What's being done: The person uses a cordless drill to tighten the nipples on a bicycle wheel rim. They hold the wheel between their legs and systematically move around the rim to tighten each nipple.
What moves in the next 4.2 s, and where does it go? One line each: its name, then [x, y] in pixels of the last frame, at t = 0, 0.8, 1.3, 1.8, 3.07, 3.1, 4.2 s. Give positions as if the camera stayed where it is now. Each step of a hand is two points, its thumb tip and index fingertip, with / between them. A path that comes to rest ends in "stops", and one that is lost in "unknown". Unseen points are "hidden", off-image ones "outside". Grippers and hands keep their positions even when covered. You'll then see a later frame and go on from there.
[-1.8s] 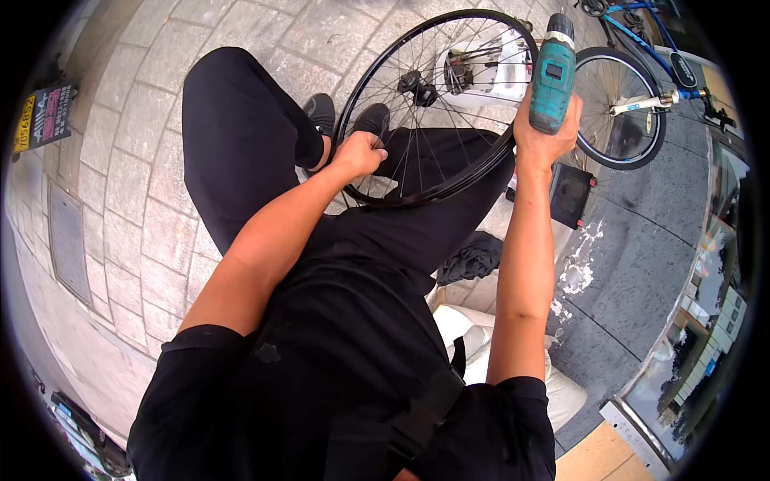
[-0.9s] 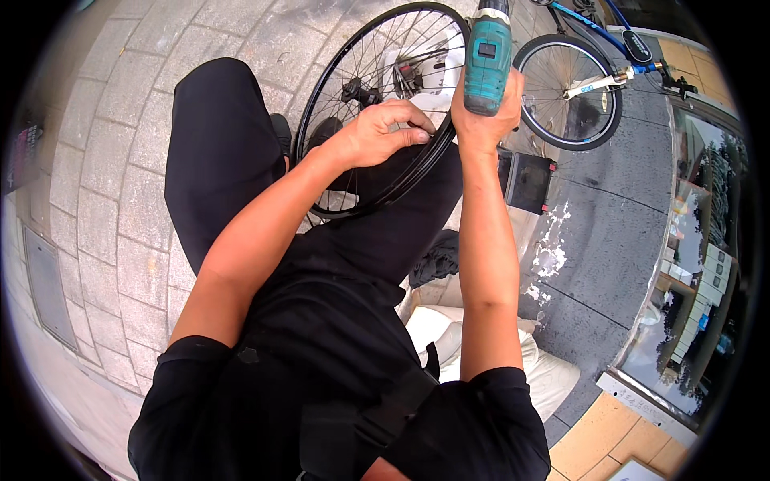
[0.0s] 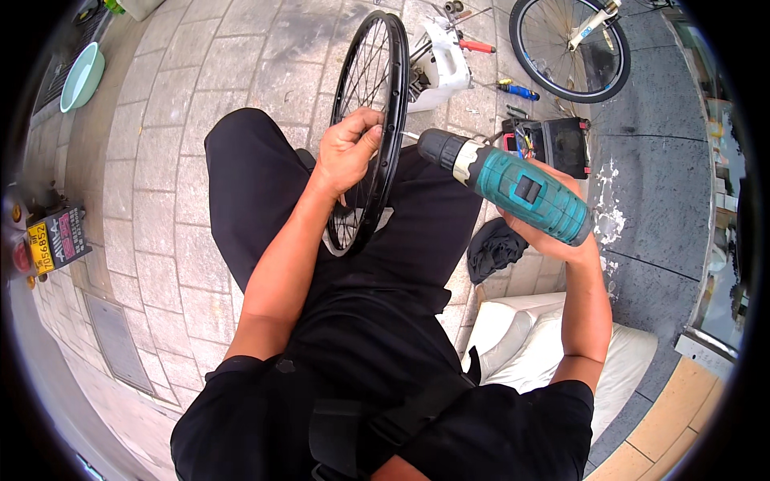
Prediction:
teal cordless drill: [517, 190] [519, 159] [535, 154] [562, 159] [574, 143] [574, 141] [573, 149]
left hand: [382, 129]/[387, 128] [393, 130]/[399, 129] [418, 134]/[421, 129] [448, 138]/[450, 129] [447, 128]/[446, 122] [446, 128]/[446, 122] [446, 123]/[444, 113]
right hand: [505, 211]/[507, 192] [500, 197]/[496, 173] [515, 195]/[511, 177] [536, 191]/[536, 181] [555, 180]/[552, 167] [555, 180]/[551, 166] [553, 182]/[552, 173]

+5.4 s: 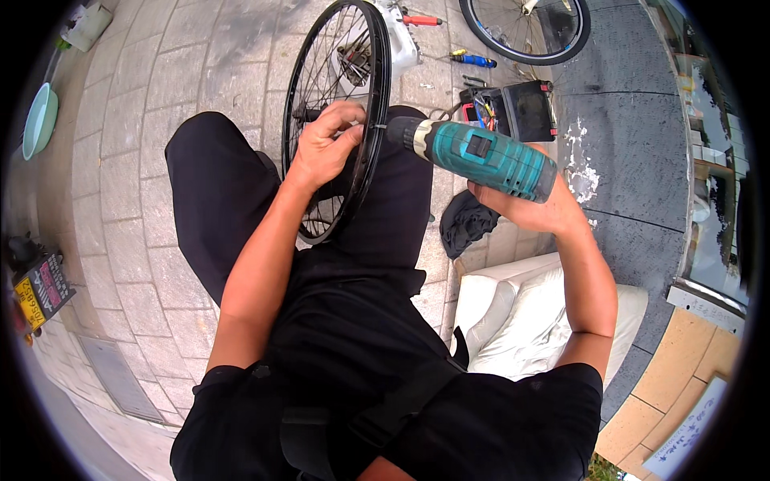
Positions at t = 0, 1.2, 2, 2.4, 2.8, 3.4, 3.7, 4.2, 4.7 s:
black spoked bicycle wheel without tire: [331, 114] [339, 116] [344, 114] [343, 116] [344, 117] [342, 114] [342, 115] [340, 115] [345, 120]
teal cordless drill: [481, 156] [529, 176] [541, 179] [540, 176] [540, 178] [540, 170] [532, 170] [519, 184] [504, 205]
left hand: [363, 131]/[365, 120] [402, 132]/[405, 123] [409, 136]/[412, 130] [408, 139]/[413, 132] [406, 139]/[413, 132] [406, 134]/[410, 128] [412, 137]/[414, 128] [401, 130]/[403, 122] [391, 154]/[394, 142]
right hand: [481, 191]/[475, 177] [508, 203]/[504, 197] [519, 215]/[516, 209] [518, 210]/[516, 204] [517, 213]/[516, 208] [519, 207]/[513, 192] [509, 199]/[504, 188] [499, 210]/[497, 196] [481, 230]/[478, 213]

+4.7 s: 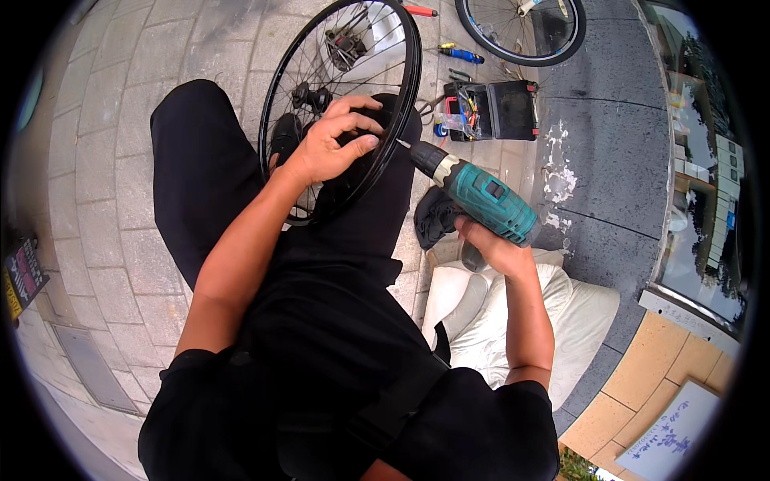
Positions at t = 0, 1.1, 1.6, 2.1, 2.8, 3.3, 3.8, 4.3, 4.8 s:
teal cordless drill: [485, 200] [461, 205] [489, 208] [507, 215] [517, 209] [517, 203] [514, 199] [507, 189] [493, 178]
left hand: [374, 140]/[378, 129] [372, 143]/[373, 137] [385, 145]/[385, 129] [389, 143]/[388, 137] [391, 143]/[392, 135] [390, 137]/[390, 129] [389, 138]/[391, 130] [387, 134]/[392, 125] [389, 96]/[392, 88]
right hand: [460, 223]/[459, 206] [451, 226]/[451, 208] [466, 226]/[463, 220] [478, 237]/[478, 232] [484, 229]/[485, 225] [489, 227]/[485, 215] [488, 223]/[484, 213] [479, 208]/[484, 193] [457, 189]/[462, 172]

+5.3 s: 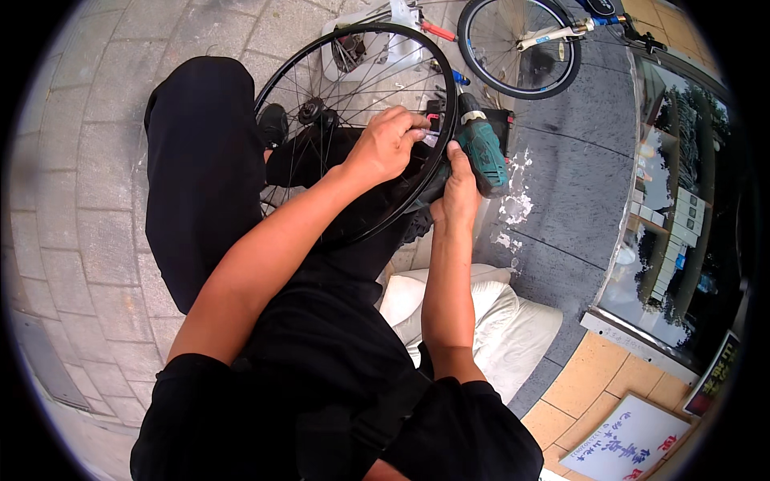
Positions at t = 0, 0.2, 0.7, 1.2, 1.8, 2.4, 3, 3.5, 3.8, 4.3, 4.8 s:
teal cordless drill: [480, 154] [484, 154] [488, 151] [488, 147] [483, 145] [485, 137] [490, 134] [486, 135] stops
left hand: [418, 132]/[424, 125] [419, 130]/[424, 120] [417, 125]/[421, 114] [409, 123]/[411, 112] [347, 158]/[300, 135] [343, 161]/[325, 173] [345, 159]/[334, 175] [342, 160]/[330, 179] stops
right hand: [458, 142]/[460, 136] [461, 142]/[446, 145] [469, 142]/[446, 146] [471, 138]/[446, 142] [463, 127]/[448, 127] [462, 121]/[447, 123] [469, 119]/[452, 123] [463, 119]/[447, 123] stops

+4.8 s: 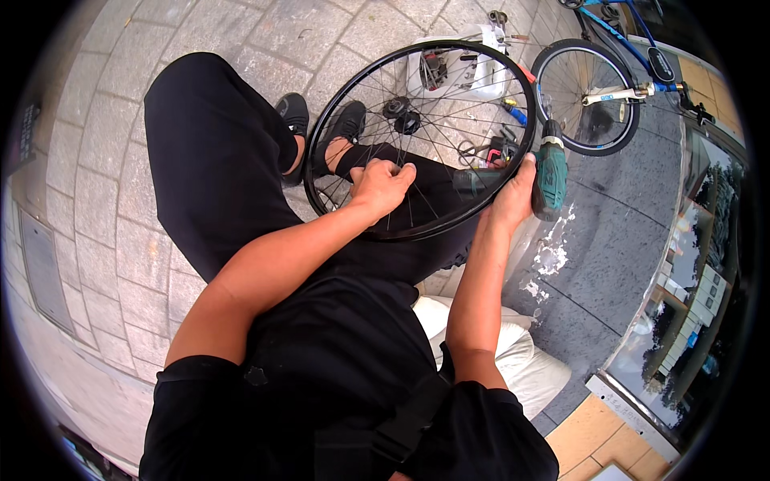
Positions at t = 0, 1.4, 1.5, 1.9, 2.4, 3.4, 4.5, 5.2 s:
black spoked bicycle wheel without tire: [411, 126] [412, 127] [411, 127] [409, 125] [410, 127] [477, 57] [470, 86] [469, 71]
teal cordless drill: [549, 177] [549, 174] [549, 175] [551, 172] [552, 174] [556, 245] [521, 246] [527, 237]
left hand: [413, 167]/[395, 186] [409, 164]/[389, 186] [409, 165]/[389, 187] [412, 165]/[394, 183] [414, 168]/[398, 185] [433, 138]/[422, 135] [371, 182]/[370, 178] [363, 178]/[363, 175]
right hand: [531, 156]/[517, 154] [529, 153]/[522, 153] [531, 153]/[520, 153] [532, 155]/[518, 153] [535, 155]/[519, 154] [547, 224]/[537, 214] [518, 228]/[513, 220] [525, 221]/[516, 213]

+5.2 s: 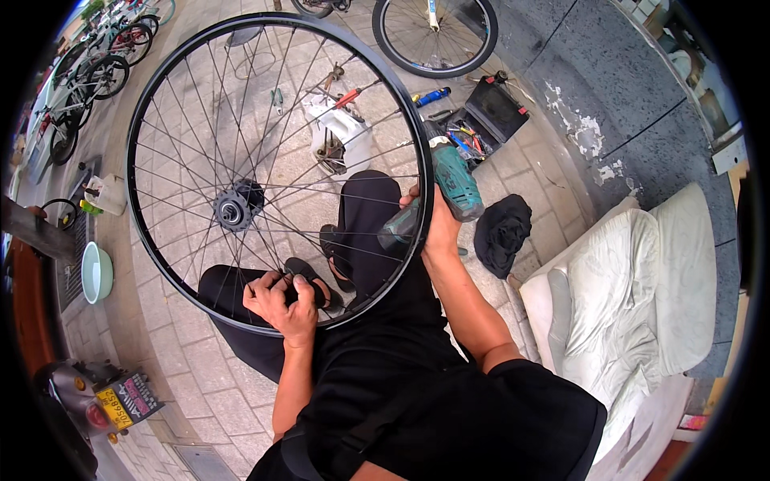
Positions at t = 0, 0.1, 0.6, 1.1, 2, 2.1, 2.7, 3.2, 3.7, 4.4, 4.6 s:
black spoked bicycle wheel without tire: [259, 190] [256, 191] [253, 190] [248, 190] [245, 192] [246, 192] [243, 191] [245, 188] [249, 186] stops
teal cordless drill: [450, 180] [448, 180] [448, 178] [443, 172] [448, 169] [449, 168] [451, 164] [454, 163] [455, 157] [461, 157] [461, 156]
right hand: [428, 177]/[419, 180] [427, 176]/[416, 180] [426, 176]/[415, 182] [421, 171]/[411, 174] [422, 169]/[412, 174] [421, 169]/[412, 174] [422, 166]/[414, 169] [422, 159]/[416, 164] [423, 151]/[419, 156] stops

